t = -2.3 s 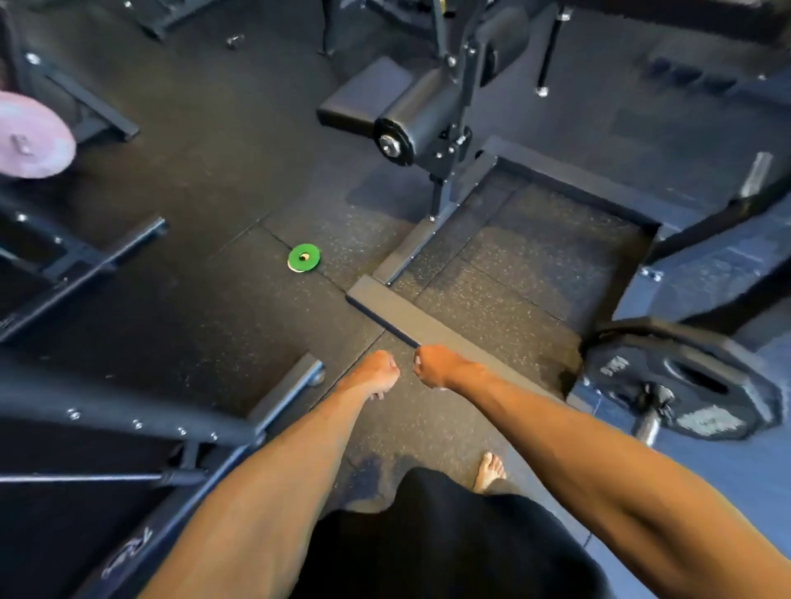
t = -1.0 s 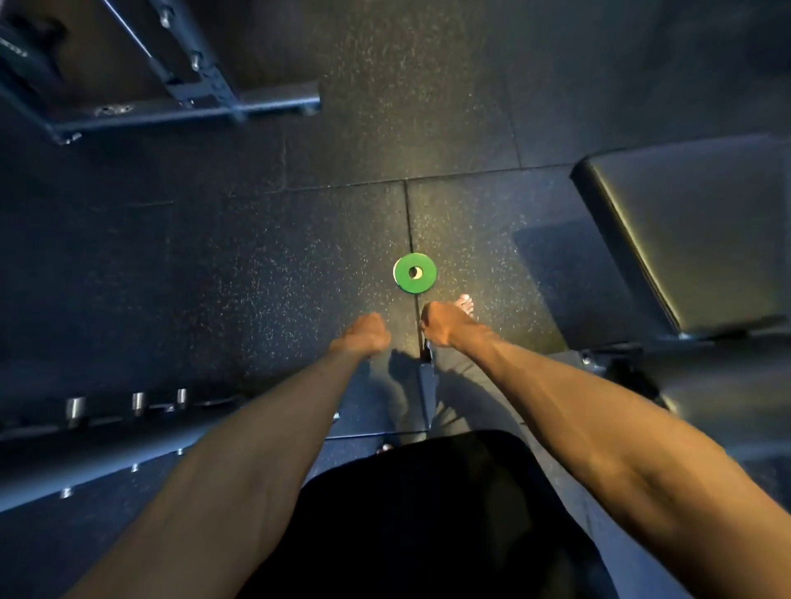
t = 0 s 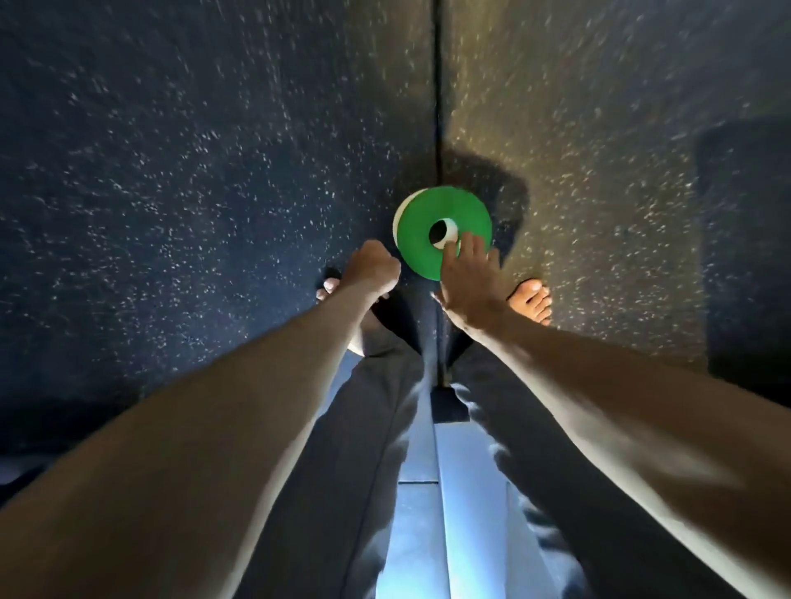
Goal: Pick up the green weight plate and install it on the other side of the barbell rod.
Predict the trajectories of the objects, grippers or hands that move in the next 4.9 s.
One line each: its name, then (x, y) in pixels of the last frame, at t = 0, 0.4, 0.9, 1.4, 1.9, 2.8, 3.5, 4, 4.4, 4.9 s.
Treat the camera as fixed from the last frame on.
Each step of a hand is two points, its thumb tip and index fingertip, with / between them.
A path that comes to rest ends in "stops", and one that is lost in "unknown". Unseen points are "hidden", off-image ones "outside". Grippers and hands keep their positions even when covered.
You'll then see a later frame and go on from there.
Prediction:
green weight plate: (444, 232) (448, 231) (502, 206) (510, 222) (100, 437) hidden outside outside outside outside
beige weight plate: (399, 220) (399, 220) (429, 226) (440, 204) (64, 350) hidden hidden hidden hidden outside
left hand: (386, 264)/(392, 272) (385, 252)/(401, 245) (431, 271)/(432, 234) (453, 200)/(423, 197) unknown
right hand: (436, 290)/(458, 252) (441, 281)/(452, 253) (503, 225)/(521, 216) (512, 223)/(537, 240) unknown

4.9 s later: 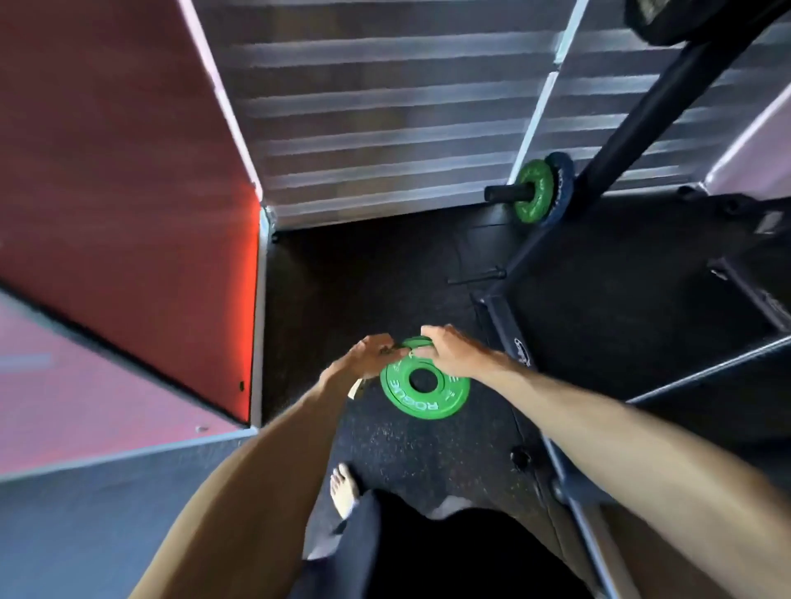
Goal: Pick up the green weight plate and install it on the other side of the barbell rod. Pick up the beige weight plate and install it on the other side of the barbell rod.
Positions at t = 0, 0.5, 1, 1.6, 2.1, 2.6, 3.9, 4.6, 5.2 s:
green weight plate: (424, 379) (436, 253) (469, 190) (487, 178) (503, 175) (508, 171) (541, 181) (556, 175) (555, 173)
beige weight plate: (357, 387) (364, 282) (413, 220) (467, 179) (478, 179) (486, 182) (530, 186) (544, 181) (543, 181)
green weight plate: (534, 191) (534, 191) (534, 191) (534, 191) (534, 191) (534, 191) (548, 182) (563, 174) (562, 171)
left hand: (405, 352)/(396, 355) (373, 272)/(367, 268) (420, 213)/(418, 216) (469, 173)/(472, 177) (484, 174)/(492, 172) (492, 178)/(500, 174) (527, 182)/(520, 194) (545, 174)/(533, 186) (576, 24)/(582, 38)
right hand: (415, 352)/(431, 352) (441, 230)/(454, 238) (477, 178)/(487, 183) (493, 171)/(500, 175) (511, 174)/(518, 181) (512, 173)/(519, 180) (537, 184)/(520, 206) (552, 174)/(543, 197) (562, 36)/(555, 62)

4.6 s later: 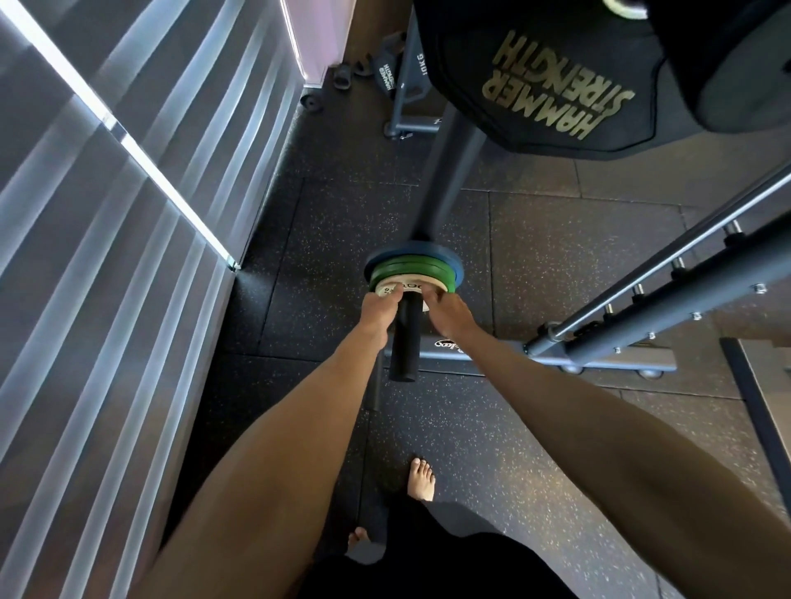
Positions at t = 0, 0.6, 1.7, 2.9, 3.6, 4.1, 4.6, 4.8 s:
black 5 kg Hammer Strength plate: (581, 68) (581, 68) outside outside hidden hidden hidden hidden
left hand: (403, 284)/(392, 296) (364, 175)/(381, 178) outside unknown
right hand: (426, 283)/(430, 301) (410, 227)/(416, 252) outside unknown

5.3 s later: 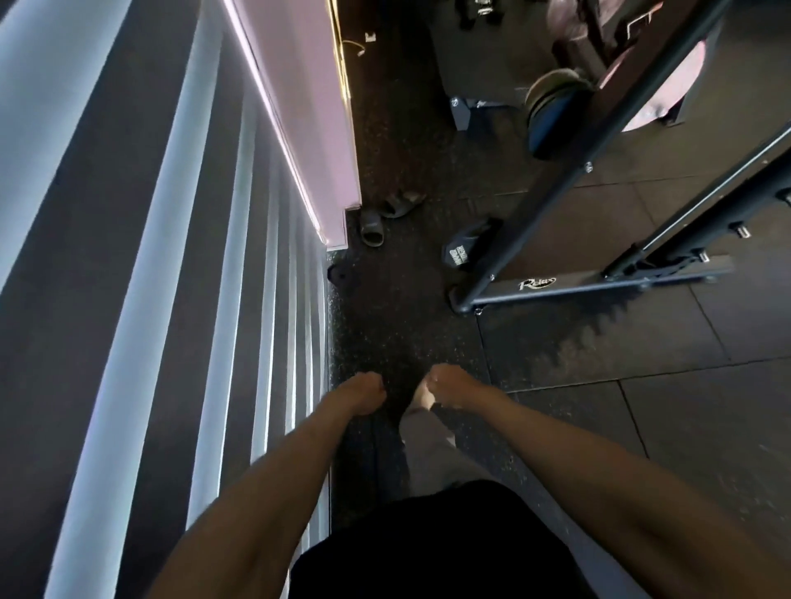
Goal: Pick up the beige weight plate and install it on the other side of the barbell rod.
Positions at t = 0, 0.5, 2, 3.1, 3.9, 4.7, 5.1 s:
beige weight plate: (552, 79) (552, 79) (552, 79) (564, 81) (574, 63) (582, 9) (582, 9)
green weight plate: (555, 90) (555, 90) (555, 90) (567, 94) (577, 80) (591, 9) (591, 9)
green weight plate: (557, 100) (557, 100) (557, 100) (557, 100) (581, 79) (595, 4) (595, 4)
left hand: (380, 393)/(376, 395) (398, 199)/(393, 206) (532, 63)/(529, 71) (573, 88)/(562, 96) (594, 72)/(584, 83) outside outside
right hand: (434, 388)/(436, 394) (430, 206)/(429, 216) (514, 81)/(509, 83) (548, 84)/(538, 108) (565, 75)/(548, 95) outside outside

